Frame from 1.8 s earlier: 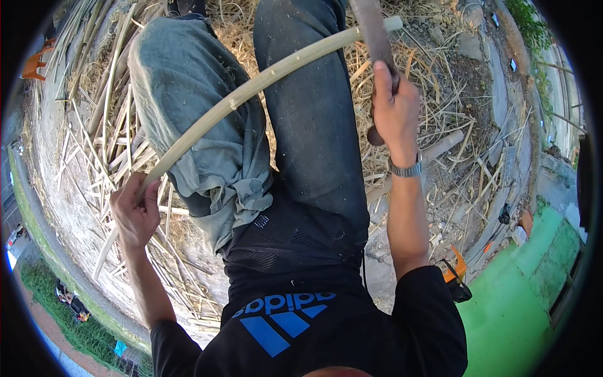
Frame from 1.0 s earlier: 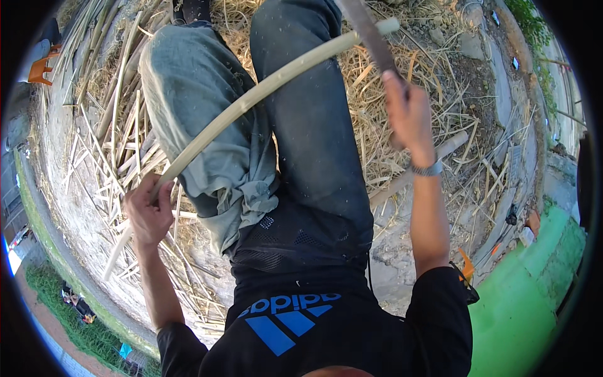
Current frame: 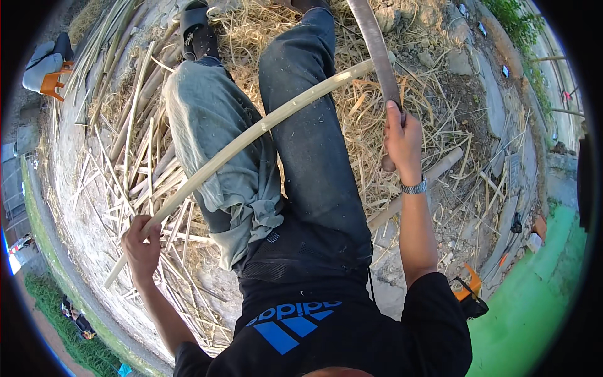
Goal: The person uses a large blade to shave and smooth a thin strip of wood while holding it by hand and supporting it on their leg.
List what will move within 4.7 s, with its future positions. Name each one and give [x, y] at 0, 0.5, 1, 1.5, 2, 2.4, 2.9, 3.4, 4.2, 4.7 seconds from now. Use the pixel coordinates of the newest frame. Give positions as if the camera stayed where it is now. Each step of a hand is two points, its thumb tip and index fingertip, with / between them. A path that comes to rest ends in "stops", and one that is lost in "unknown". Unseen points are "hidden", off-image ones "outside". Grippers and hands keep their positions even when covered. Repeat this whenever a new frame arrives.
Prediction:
thin pale wood strip: [239, 143] [245, 139] [245, 133] [247, 144] [268, 128] [262, 131] [260, 129] [268, 116] [267, 123] [277, 116]
large machete blade: [384, 74] [383, 67] [342, 74] [418, 61] [417, 61] [406, 55] [395, 55] [356, 71] [399, 41] [394, 38]
left hand: [156, 221]/[150, 220] [165, 210]/[158, 224] [179, 188]/[166, 206] [154, 220]/[148, 221] [168, 206]/[163, 215] [158, 209]/[148, 223] [162, 202]/[153, 214] [161, 202]/[154, 212] [170, 194]/[162, 205] [195, 177]/[181, 190]
right hand: [388, 103]/[386, 125] [384, 96]/[383, 121] [356, 102]/[365, 123] [419, 92]/[414, 112] [419, 96]/[415, 109] [415, 85]/[417, 100] [399, 78]/[402, 92] [370, 91]/[372, 106] [386, 58]/[391, 81] [384, 62]/[390, 86]

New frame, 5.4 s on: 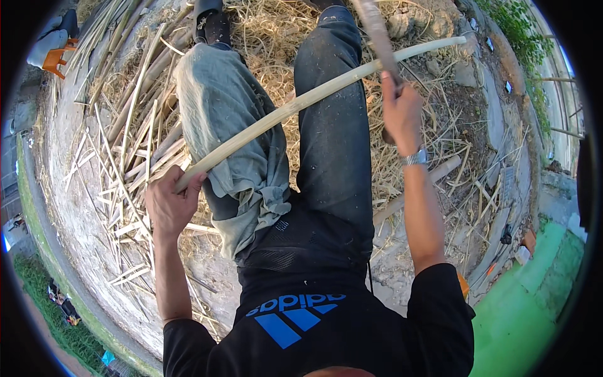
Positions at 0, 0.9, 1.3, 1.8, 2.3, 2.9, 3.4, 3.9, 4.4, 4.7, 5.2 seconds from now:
thin pale wood strip: [300, 104] [302, 103] [244, 47] [330, 97] [350, 97] [351, 96] [351, 94] [353, 89] [358, 85] [363, 81] [354, 95]
large machete blade: [383, 51] [315, 80] [441, 55] [379, 67] [370, 77] [381, 73] [375, 74] [379, 71] [381, 66] [409, 60] [406, 85]
left hand: [202, 171]/[182, 186] [229, 165]/[212, 184] [208, 145]/[209, 157] [244, 134]/[225, 151] [271, 136]/[250, 154] [270, 134]/[252, 150] [274, 135]/[254, 154] [271, 137]/[256, 153] [268, 130]/[252, 147] [271, 129]/[257, 145] [258, 147]/[242, 153]
right hand: [386, 72]/[394, 92] [354, 120]/[369, 134] [405, 96]/[398, 110] [385, 96]/[385, 116] [382, 95]/[386, 117] [391, 85]/[391, 107] [389, 86]/[388, 110] [390, 80]/[390, 103] [389, 84]/[389, 110] [391, 80]/[388, 110] [394, 116]/[402, 116]

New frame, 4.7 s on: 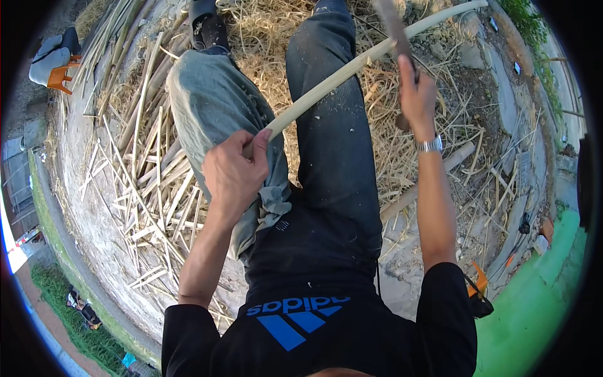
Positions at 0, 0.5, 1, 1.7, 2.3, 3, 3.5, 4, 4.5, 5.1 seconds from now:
thin pale wood strip: [351, 69] [343, 84] [342, 81] [342, 72] [345, 71] [350, 68] [345, 64] [334, 67] [331, 74] [340, 61]
large machete blade: [399, 41] [400, 68] [409, 56] [393, 67] [472, 57] [376, 85] [386, 76] [376, 43] [347, 56] [368, 34]
left hand: [261, 128]/[250, 146] [250, 148]/[235, 156] [253, 143]/[237, 152] [255, 139]/[238, 151] [256, 134]/[239, 145] [255, 132]/[240, 144] [252, 135]/[237, 149] [263, 135]/[244, 150] [255, 141]/[240, 154] [264, 132]/[249, 144]
right hand: [383, 64]/[385, 97] [390, 102]/[400, 101] [423, 82]/[408, 105] [400, 101]/[395, 131] [461, 91]/[438, 109] [395, 124]/[389, 150] [395, 113]/[390, 136] [380, 62]/[383, 81] [356, 69]/[365, 90] [371, 53]/[379, 76]

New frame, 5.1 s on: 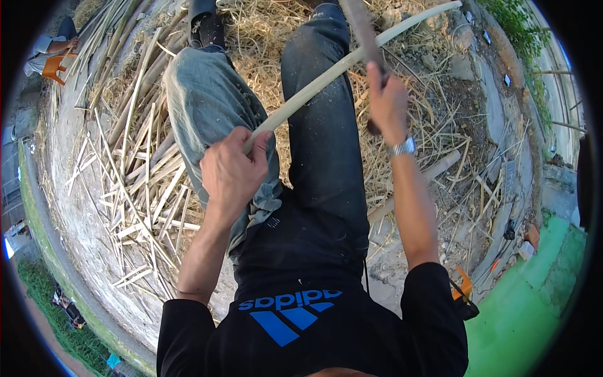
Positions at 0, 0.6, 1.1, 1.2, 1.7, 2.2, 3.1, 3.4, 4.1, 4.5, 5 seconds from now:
thin pale wood strip: [339, 68] [341, 63] [342, 62] [334, 72] [342, 62] [349, 63] [345, 60] [348, 57] [344, 60] outside [176, 64]
large machete blade: [367, 43] [358, 42] [372, 34] [345, 47] [351, 41] [393, 38] [376, 34] [378, 33] [347, 38] [418, 42] [344, 39]
left hand: [261, 132]/[245, 143] [269, 127]/[253, 139] [272, 128]/[255, 141] [267, 132]/[250, 145] [270, 128]/[254, 139] [267, 130]/[252, 141] [268, 121]/[255, 131] [273, 122]/[260, 134] [269, 122]/[257, 132] [284, 106]/[291, 114] [237, 150]/[228, 135]
right hand: [369, 62]/[374, 84] [358, 65]/[365, 82] [358, 62]/[368, 83] [354, 65]/[362, 86] [371, 62]/[371, 90] [390, 65]/[387, 91] [361, 68]/[367, 86] [366, 57]/[367, 81] [366, 58]/[370, 85] [357, 95]/[357, 105] [341, 123]/[356, 111]

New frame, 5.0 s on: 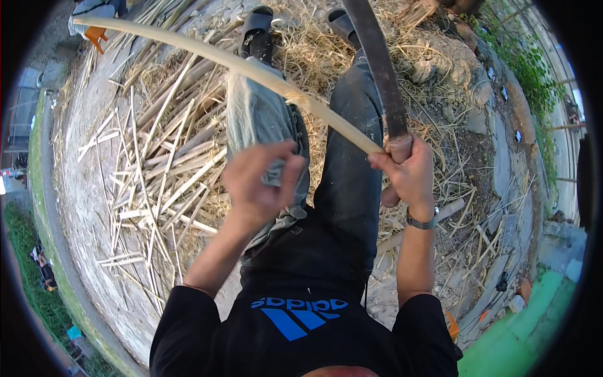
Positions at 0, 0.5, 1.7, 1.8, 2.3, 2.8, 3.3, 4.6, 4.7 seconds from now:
thin pale wood strip: [247, 69] [215, 145] [256, 132] [240, 126] [239, 139] [245, 141] [244, 129] [219, 149] [221, 144]
large machete blade: [386, 85] [366, 94] [263, 149] [247, 144] [237, 124] [245, 63] [239, 72] [264, 16] [240, 43]
left hand: [293, 153]/[288, 139] [275, 144]/[262, 138] [240, 149]/[245, 150] [229, 145]/[232, 146] [235, 144]/[238, 147] [242, 154]/[246, 157] [237, 153]/[240, 158] [209, 188]/[223, 199] [212, 187]/[225, 197]
right hand: [373, 152]/[386, 145] [375, 153]/[384, 136] [302, 176]/[334, 174] [281, 168]/[313, 164] [266, 126]/[299, 119] [273, 92]/[308, 83] [272, 76]/[306, 71] [300, 35]/[338, 58] [284, 62]/[328, 78]

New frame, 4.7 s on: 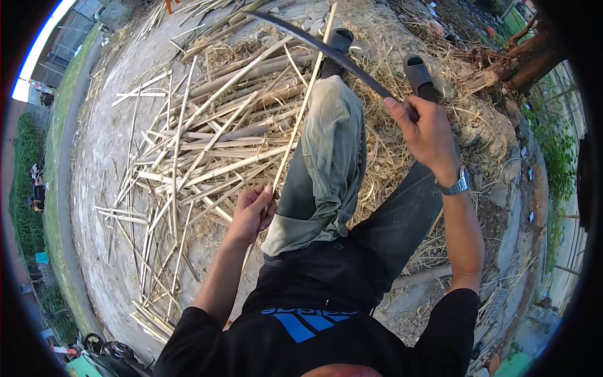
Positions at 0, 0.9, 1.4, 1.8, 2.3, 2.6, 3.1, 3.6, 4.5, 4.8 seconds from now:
thin pale wood strip: [290, 146] [313, 153] [308, 154] [296, 129] [315, 148] [318, 136] [310, 153] [314, 144] [302, 160] [265, 90]
large machete blade: [351, 66] [319, 107] [374, 41] [433, 60] [332, 85] [299, 145] [464, 50] [393, 58] [459, 78] [430, 84]
left hand: [268, 182]/[276, 196] [303, 170]/[301, 183] [289, 181]/[289, 198] [275, 170]/[270, 178] [306, 169]/[298, 177] [300, 170]/[292, 177] [278, 194]/[268, 198] [277, 181]/[273, 187] [270, 185]/[256, 197] [257, 127]/[256, 136]
right hand: [386, 100]/[409, 126] [346, 127]/[373, 136] [387, 60]/[407, 80] [435, 68]/[434, 95] [362, 116]/[385, 128] [337, 155]/[365, 159] [469, 68]/[462, 90] [392, 103]/[398, 119] [410, 112]/[411, 121] [392, 121]/[397, 131]

